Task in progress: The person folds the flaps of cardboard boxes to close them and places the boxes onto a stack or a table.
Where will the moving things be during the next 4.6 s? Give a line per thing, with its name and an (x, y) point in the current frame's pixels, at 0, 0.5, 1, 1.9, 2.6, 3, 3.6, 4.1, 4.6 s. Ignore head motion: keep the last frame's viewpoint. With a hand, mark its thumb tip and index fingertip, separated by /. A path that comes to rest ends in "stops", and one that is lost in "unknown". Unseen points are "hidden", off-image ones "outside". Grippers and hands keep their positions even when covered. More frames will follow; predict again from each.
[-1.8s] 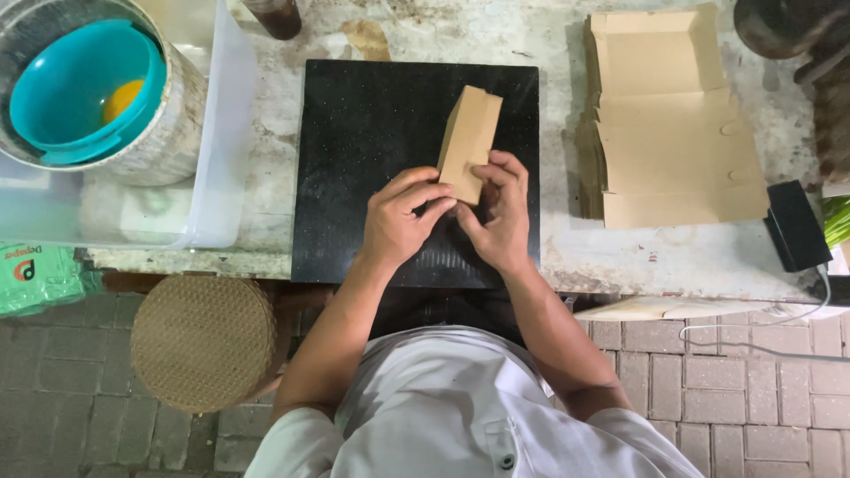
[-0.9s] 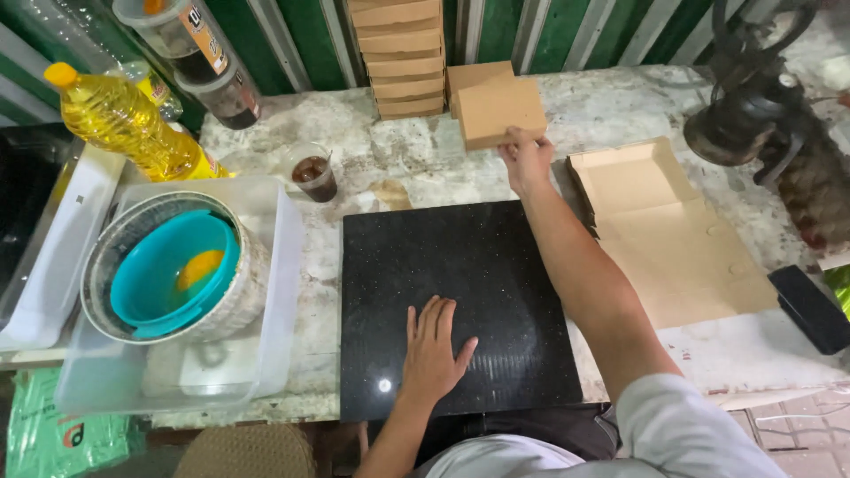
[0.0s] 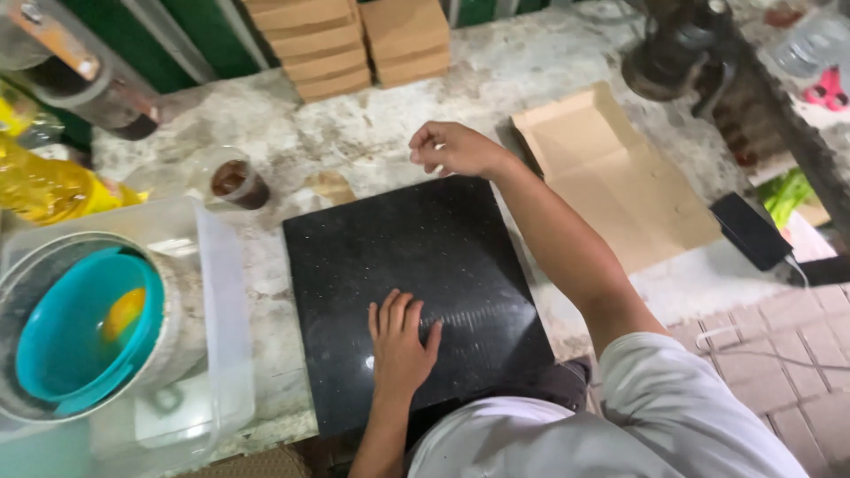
brown cardboard box blank: (611, 183) (611, 183) (613, 184) (508, 198) (434, 244) (376, 246) (359, 250) (354, 202) (359, 221)
brown cardboard box blank with holes: hidden hidden hidden (595, 181) (511, 223) (608, 189) (566, 203) stops
left hand: (436, 322)/(422, 305) (444, 325)/(430, 307) (440, 323)/(426, 305) (477, 352)/(462, 329) (464, 323)/(468, 316) (390, 327)/(403, 319) (410, 309)/(407, 316) (404, 246)/(402, 247) (421, 255)/(423, 254)
right hand: (412, 155)/(415, 153) (665, 193)/(690, 173) (689, 166)/(693, 173) (585, 191)/(601, 180) (520, 235)/(527, 231) (664, 164)/(676, 169) (428, 276)/(444, 281) (425, 246)/(430, 235) (428, 250)/(435, 238)

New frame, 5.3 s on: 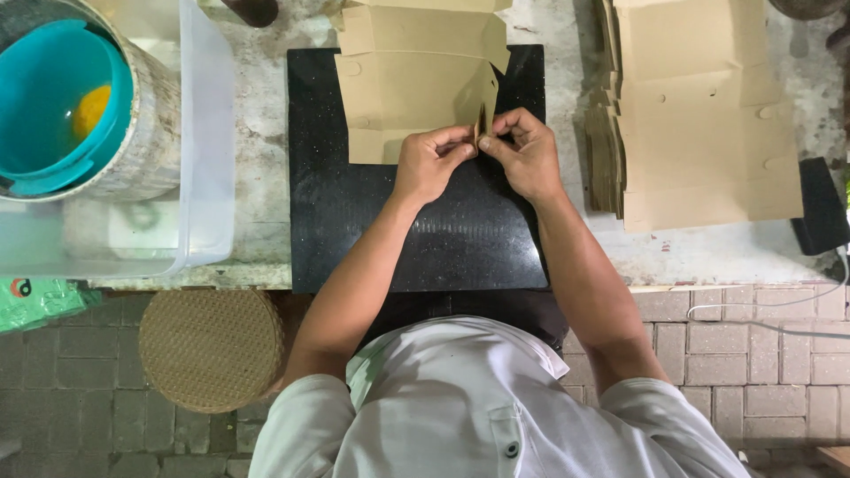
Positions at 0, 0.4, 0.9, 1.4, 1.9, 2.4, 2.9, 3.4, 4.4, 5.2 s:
brown cardboard box blank: (418, 77) (410, 84) (414, 83) (419, 95) (475, 60) (520, 44) (509, 42) (510, 40) (496, 60) (437, 88)
left hand: (479, 146)/(480, 129) (473, 136)/(477, 121) (476, 143)/(476, 126) (446, 145)/(449, 143) (406, 127)/(408, 134) (458, 131)/(449, 107) (469, 135)/(457, 113) (470, 134)/(462, 125) (428, 106)/(406, 82) (488, 108)/(489, 104)
right hand: (480, 142)/(493, 130) (475, 144)/(478, 139) (470, 152)/(485, 137) (513, 126)/(522, 126) (489, 127)/(512, 108) (488, 124)/(486, 129) (475, 137)/(478, 123) (472, 140)/(461, 121) (517, 116)/(572, 96) (507, 105)/(508, 118)

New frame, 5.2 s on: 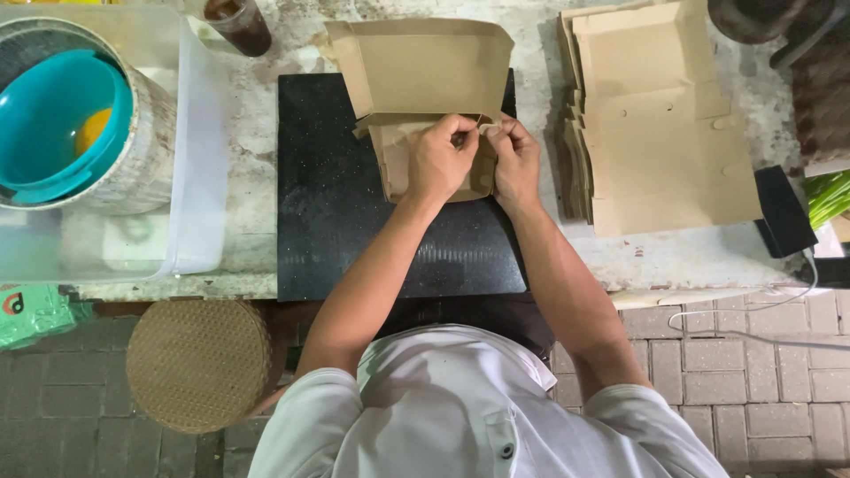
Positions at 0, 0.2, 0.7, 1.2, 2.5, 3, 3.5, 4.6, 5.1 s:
brown cardboard box blank: (428, 113) (431, 129) (407, 129) (420, 120) (494, 108) (515, 120) (517, 132) (466, 137) (458, 153)
left hand: (475, 129)/(476, 126) (486, 135)/(487, 133) (461, 135)/(463, 131) (469, 149)/(474, 152) (457, 148)/(456, 150) (472, 153)/(463, 144) (457, 156)/(461, 152) (418, 128)/(419, 138) (421, 132)/(413, 152)
right hand: (493, 127)/(494, 139) (494, 129)/(496, 142) (484, 136)/(481, 113) (472, 131)/(463, 135) (483, 139)/(498, 113) (477, 136)/(479, 134) (485, 132)/(497, 123) (534, 131)/(518, 99) (501, 137)/(498, 142)

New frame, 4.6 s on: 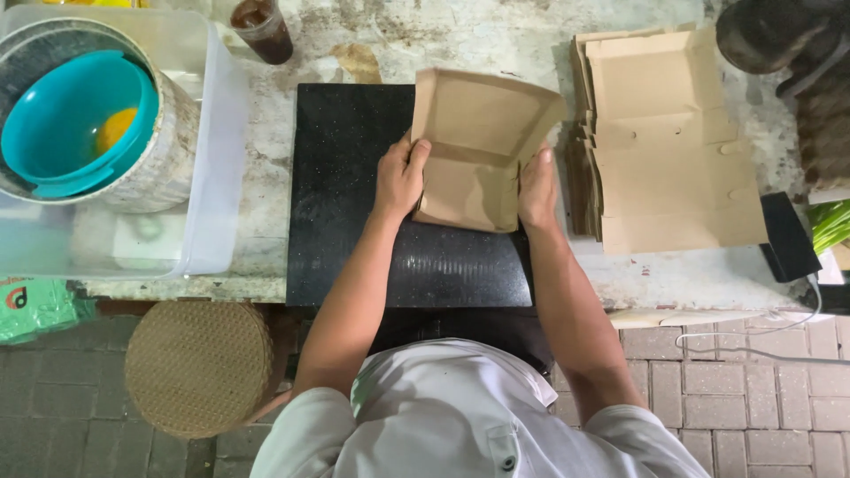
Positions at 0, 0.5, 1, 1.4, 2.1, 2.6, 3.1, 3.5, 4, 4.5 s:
brown cardboard box blank: (478, 150) (470, 165) (451, 140) (435, 164) (437, 154) (436, 163) (434, 165) (435, 166) (432, 168) (429, 163)
left hand: (432, 140)/(431, 150) (435, 143)/(425, 162) (518, 162)/(513, 143) (510, 163)/(510, 161) (505, 166)/(504, 166) (505, 171)/(502, 169) (504, 172)/(502, 169) (506, 175)/(502, 171) (507, 179)/(507, 166) (495, 173)/(499, 175)
right hand: (546, 148)/(531, 116) (512, 152)/(509, 157) (514, 167)/(537, 144) (521, 168)/(517, 158) (515, 169)/(515, 166) (514, 173)/(512, 169) (514, 172)/(511, 171) (514, 175)/(511, 171) (511, 180)/(505, 176) (496, 184)/(508, 160)

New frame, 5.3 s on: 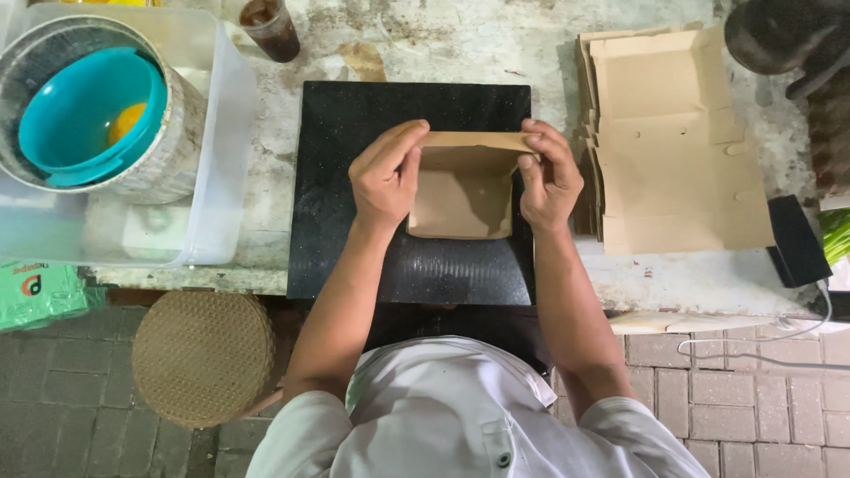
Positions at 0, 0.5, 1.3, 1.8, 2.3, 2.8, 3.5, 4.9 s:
brown cardboard box blank: (465, 179) (491, 111) (505, 130) (510, 131) (501, 123) (440, 117) (460, 136) (531, 44)
left hand: (418, 139)/(429, 125) (467, 168)/(484, 156) (462, 158)/(465, 151) (470, 157)/(484, 151) (459, 145)/(452, 125) (372, 132)/(356, 114) (443, 174)/(434, 150) (468, 255)/(468, 250)
right hand: (525, 153)/(528, 138) (484, 155)/(514, 149) (495, 149)/(490, 152) (490, 150)/(498, 141) (460, 176)/(450, 141) (493, 127)/(521, 108) (465, 177)/(470, 123) (549, 58)/(560, 59)

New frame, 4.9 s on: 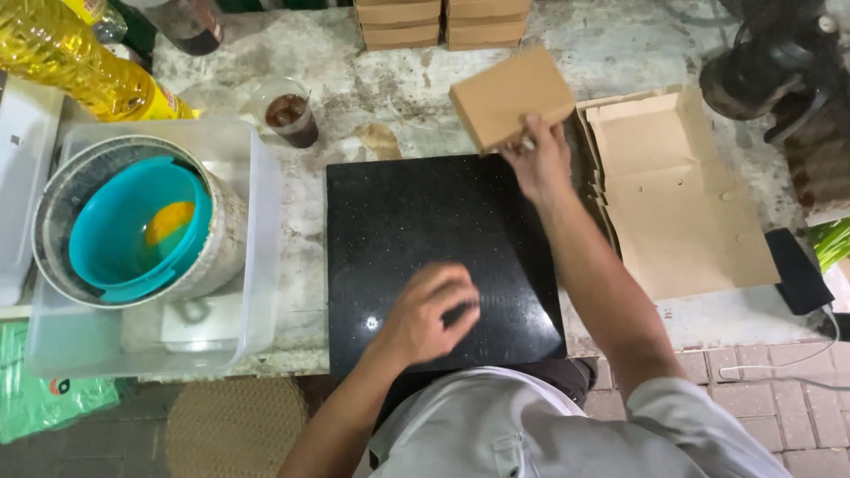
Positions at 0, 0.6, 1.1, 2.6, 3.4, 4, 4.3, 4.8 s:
brown cardboard box blank: (513, 98) outside hidden hidden hidden hidden hidden hidden
brown cardboard box blank with holes: (675, 190) (675, 190) (675, 190) (515, 173) (444, 127) (451, 131) (437, 137) (447, 142)
left hand: (477, 307)/(476, 302) (397, 453)/(398, 452) (418, 421)/(416, 447) (426, 384)/(434, 390) (482, 206)/(479, 212) (487, 210)/(488, 198) stops
right hand: (531, 111)/(540, 108) outside (623, 163)/(635, 153) (572, 189)/(573, 190) (504, 196)/(507, 183) (491, 208)/(504, 193) (489, 210)/(495, 197) (481, 220)/(494, 213)

